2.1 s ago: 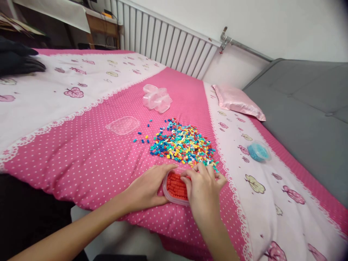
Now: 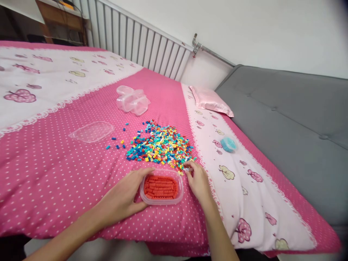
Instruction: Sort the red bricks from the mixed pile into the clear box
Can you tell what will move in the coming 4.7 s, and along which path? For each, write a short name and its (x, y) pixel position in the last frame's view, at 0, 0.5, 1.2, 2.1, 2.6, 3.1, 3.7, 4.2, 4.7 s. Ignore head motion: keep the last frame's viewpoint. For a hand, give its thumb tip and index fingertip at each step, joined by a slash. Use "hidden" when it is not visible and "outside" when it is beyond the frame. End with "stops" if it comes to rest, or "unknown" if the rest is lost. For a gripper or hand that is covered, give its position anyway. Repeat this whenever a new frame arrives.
small red brick: hidden hidden hidden hidden (193, 156) (195, 159) (163, 175) (161, 180) (162, 180)
right hand: (187, 171)/(183, 165) (186, 171)/(184, 161) (194, 160)/(191, 156) (192, 160)/(190, 159) (194, 157)/(192, 154) (195, 157)/(196, 158) (167, 176)/(161, 177) (166, 178)/(163, 182) (164, 177)/(163, 179)

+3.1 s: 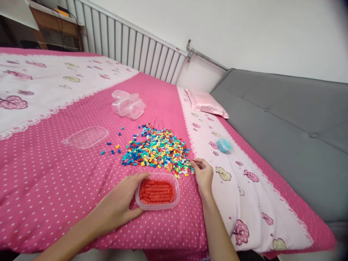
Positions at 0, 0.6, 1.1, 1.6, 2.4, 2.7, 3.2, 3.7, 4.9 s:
small red brick: (191, 162) (159, 179) (157, 185) (158, 184) (161, 186) (161, 186) (159, 185) (161, 187) hidden
right hand: (191, 160)/(192, 161) (164, 180)/(157, 182) (162, 182)/(159, 187) (160, 181)/(159, 184) (165, 184)/(160, 189) (164, 184)/(159, 188) (163, 183)/(155, 185) (166, 183)/(160, 190) (176, 174)/(170, 176)

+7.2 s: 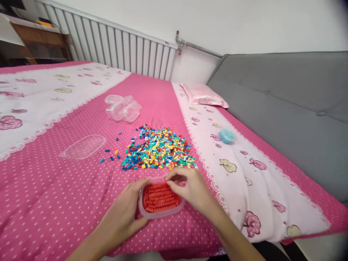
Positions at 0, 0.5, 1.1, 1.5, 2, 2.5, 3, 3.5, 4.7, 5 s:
small red brick: (166, 181) (166, 186) (166, 188) (166, 188) (167, 188) (166, 188) (167, 188) (167, 188) hidden hidden
left hand: (145, 208)/(150, 182) (149, 213)/(152, 185) (149, 213)/(152, 185) (149, 212)/(153, 185) (149, 212)/(153, 186) (149, 212)/(154, 185) (149, 213)/(153, 185) (149, 213)/(153, 185) (146, 213)/(152, 185) (144, 215)/(152, 187)
right hand: (169, 183)/(165, 183) (172, 185)/(166, 185) (171, 185)/(166, 187) (171, 184)/(166, 188) (171, 183)/(168, 194) (172, 182)/(167, 193) (172, 184)/(169, 196) (173, 183)/(168, 194) (178, 172)/(175, 173) (182, 143)/(178, 140)

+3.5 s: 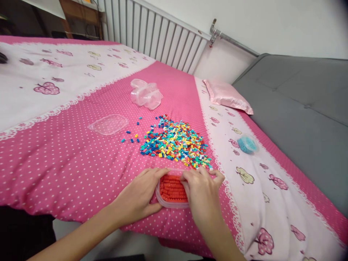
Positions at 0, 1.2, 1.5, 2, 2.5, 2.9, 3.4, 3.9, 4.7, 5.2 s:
small red brick: hidden hidden hidden hidden hidden (198, 132) (188, 176) (184, 181) stops
right hand: (188, 177)/(182, 186) (197, 167)/(193, 168) (202, 139)/(197, 135) (193, 134)/(196, 132) (193, 137)/(195, 133) (196, 128)/(198, 130) (194, 178)/(186, 178) (190, 179)/(185, 185) (191, 179)/(184, 184) (193, 179)/(183, 184)

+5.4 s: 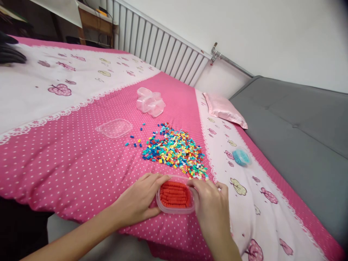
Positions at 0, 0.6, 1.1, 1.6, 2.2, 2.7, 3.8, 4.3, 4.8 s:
left hand: (158, 203)/(171, 181) (157, 203)/(171, 181) (156, 203)/(170, 181) (154, 203)/(169, 179) (160, 191)/(168, 179) (162, 195)/(169, 180) (163, 202)/(169, 176) stops
right hand: (197, 186)/(186, 188) (191, 186)/(182, 189) (189, 187)/(179, 191) (185, 154)/(181, 153) (162, 125)/(165, 122) (163, 122)/(166, 119) (171, 185)/(166, 191) stops

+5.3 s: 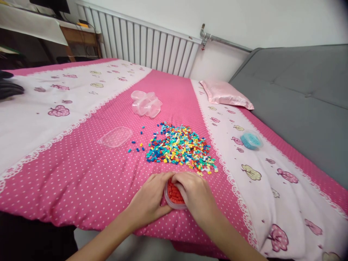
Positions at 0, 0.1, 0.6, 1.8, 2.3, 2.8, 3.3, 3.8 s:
small red brick: hidden hidden hidden (181, 179) (168, 190) (166, 192) (166, 190) (177, 180)
left hand: (174, 201)/(177, 178) (174, 201)/(177, 177) (173, 201)/(176, 177) (181, 215)/(175, 175) (164, 192)/(169, 187) (163, 189)/(165, 191) (162, 191)/(165, 190) (175, 208)/(168, 176)
right hand: (179, 183)/(172, 189) (179, 183)/(171, 188) (177, 183)/(172, 190) (185, 180)/(182, 182) (174, 191)/(170, 193) (168, 195)/(166, 191) (170, 188)/(167, 193) (181, 179)/(175, 180)

